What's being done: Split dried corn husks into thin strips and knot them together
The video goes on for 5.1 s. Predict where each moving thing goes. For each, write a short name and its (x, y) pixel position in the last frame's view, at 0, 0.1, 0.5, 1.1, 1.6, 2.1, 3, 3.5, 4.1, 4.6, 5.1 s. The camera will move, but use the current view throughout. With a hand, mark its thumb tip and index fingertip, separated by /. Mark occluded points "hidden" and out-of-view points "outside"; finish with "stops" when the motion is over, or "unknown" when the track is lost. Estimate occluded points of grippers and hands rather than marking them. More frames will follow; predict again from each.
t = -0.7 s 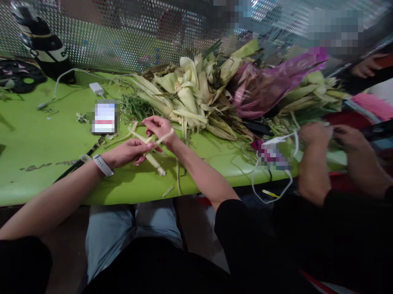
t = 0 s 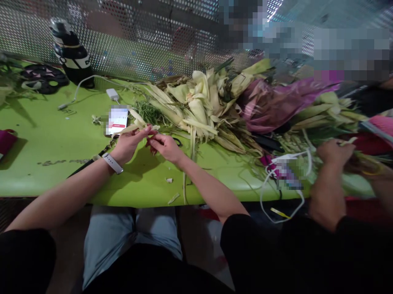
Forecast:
knotted pale corn husk strips: (144, 131) (139, 127) (148, 130) (157, 142) (150, 133) (150, 131) (155, 135) (154, 132) stops
left hand: (151, 128)/(151, 127) (147, 123)/(144, 124) (154, 135)/(153, 134) (162, 144)/(161, 152) (158, 137)/(151, 138) (152, 134)/(150, 135) (155, 131)/(147, 134) (154, 131)/(147, 134) (153, 129)/(145, 135) (158, 136)/(153, 143) (156, 134)/(151, 144)
right hand: (146, 142)/(148, 147) (145, 145)/(149, 151) (168, 123)/(166, 132) (163, 121)/(161, 130) (154, 139)/(156, 143) (161, 136)/(163, 141) (160, 125)/(163, 140) (154, 131)/(156, 134) (155, 134)/(157, 137) (155, 131)/(156, 133) (156, 126)/(155, 134)

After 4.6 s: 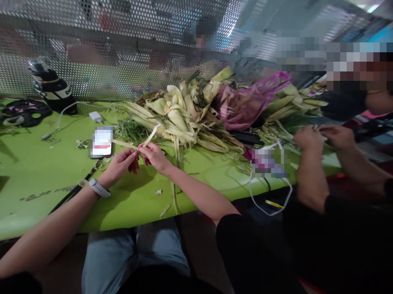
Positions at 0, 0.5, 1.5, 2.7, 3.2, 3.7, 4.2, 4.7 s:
knotted pale corn husk strips: (139, 149) (137, 149) (135, 147) (136, 159) (142, 160) (134, 150) (139, 152) (137, 152)
left hand: (140, 153)/(138, 160) (138, 151)/(136, 161) (136, 151)/(136, 156) (145, 164)/(144, 168) (146, 163)/(142, 170) (133, 149)/(132, 157) (142, 156)/(140, 164) (140, 155)/(139, 163)
right hand: (138, 149)/(139, 150) (137, 144)/(139, 151) (135, 147)/(129, 146) (132, 159)/(131, 155) (137, 148)/(140, 150) (137, 146)/(133, 146) (136, 146)/(135, 150) (139, 144)/(138, 148)

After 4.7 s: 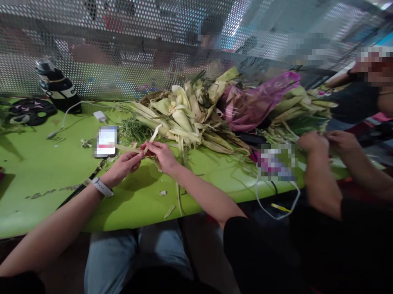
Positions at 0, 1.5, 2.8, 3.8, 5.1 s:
knotted pale corn husk strips: (142, 152) (140, 157) (140, 160) (138, 149) (136, 148)
left hand: (145, 154)/(144, 163) (149, 166)/(146, 171) (145, 157)/(143, 168) unknown
right hand: (145, 143)/(143, 148) (139, 155)/(136, 152) (148, 151)/(156, 155) (136, 159)/(136, 161) (143, 146)/(149, 153)

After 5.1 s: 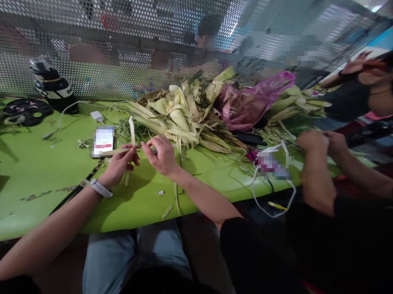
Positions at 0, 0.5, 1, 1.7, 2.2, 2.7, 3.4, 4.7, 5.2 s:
knotted pale corn husk strips: (133, 148) (140, 151) (139, 152) (138, 161) (142, 161) (135, 152) (137, 156) stops
left hand: (137, 148)/(137, 150) (142, 152)/(142, 160) (143, 154)/(142, 161) (145, 160)/(140, 169) (150, 166)/(137, 174) (141, 154)/(137, 163) (142, 156)/(142, 163) (136, 153)/(141, 156) (142, 159)/(144, 159)
right hand: (140, 146)/(146, 153) (141, 144)/(144, 149) (144, 140)/(146, 150) (139, 151)/(144, 154) (141, 146)/(139, 151) (140, 148)/(147, 157) (140, 156)/(144, 159) (143, 159)/(146, 161) (139, 153)/(136, 152)

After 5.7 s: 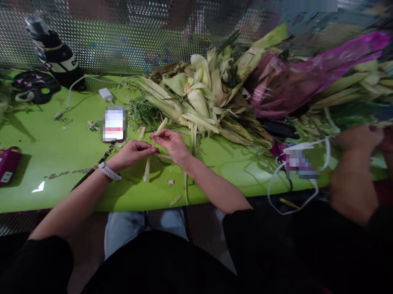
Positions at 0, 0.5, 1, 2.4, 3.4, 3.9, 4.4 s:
knotted pale corn husk strips: (152, 149) (147, 145) (148, 146) (142, 135) (142, 136) (142, 134) (150, 142)
left hand: (158, 152)/(155, 158) (152, 142)/(150, 150) (154, 150)/(154, 153) (145, 135)/(145, 140) (148, 136)/(145, 138) (147, 135)/(144, 137) (152, 141)/(151, 150)
right hand: (149, 138)/(152, 139) (154, 145)/(161, 150) (154, 141)/(160, 145) (152, 139)/(154, 139) (147, 148)/(148, 146) (148, 144)/(149, 146) (153, 133)/(153, 136)

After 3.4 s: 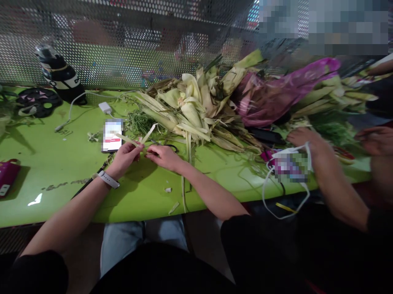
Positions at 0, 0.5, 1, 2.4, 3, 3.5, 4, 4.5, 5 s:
knotted pale corn husk strips: (141, 145) (140, 144) (148, 151) (151, 159) (147, 152) (140, 142) (140, 144) (147, 150) (151, 152)
left hand: (146, 146)/(143, 148) (145, 145)/(142, 146) (150, 150)/(149, 159) (155, 159)/(150, 167) (151, 154)/(150, 159) (142, 144)/(142, 143) (147, 147)/(143, 149) (148, 148)/(145, 158) (149, 152)/(150, 158)
right hand: (145, 157)/(146, 155) (146, 153)/(147, 155) (150, 143)/(151, 146) (155, 137)/(150, 145) (150, 144)/(149, 149) (154, 138)/(155, 146) (147, 149)/(150, 153) (151, 141)/(154, 153) (154, 136)/(157, 151)

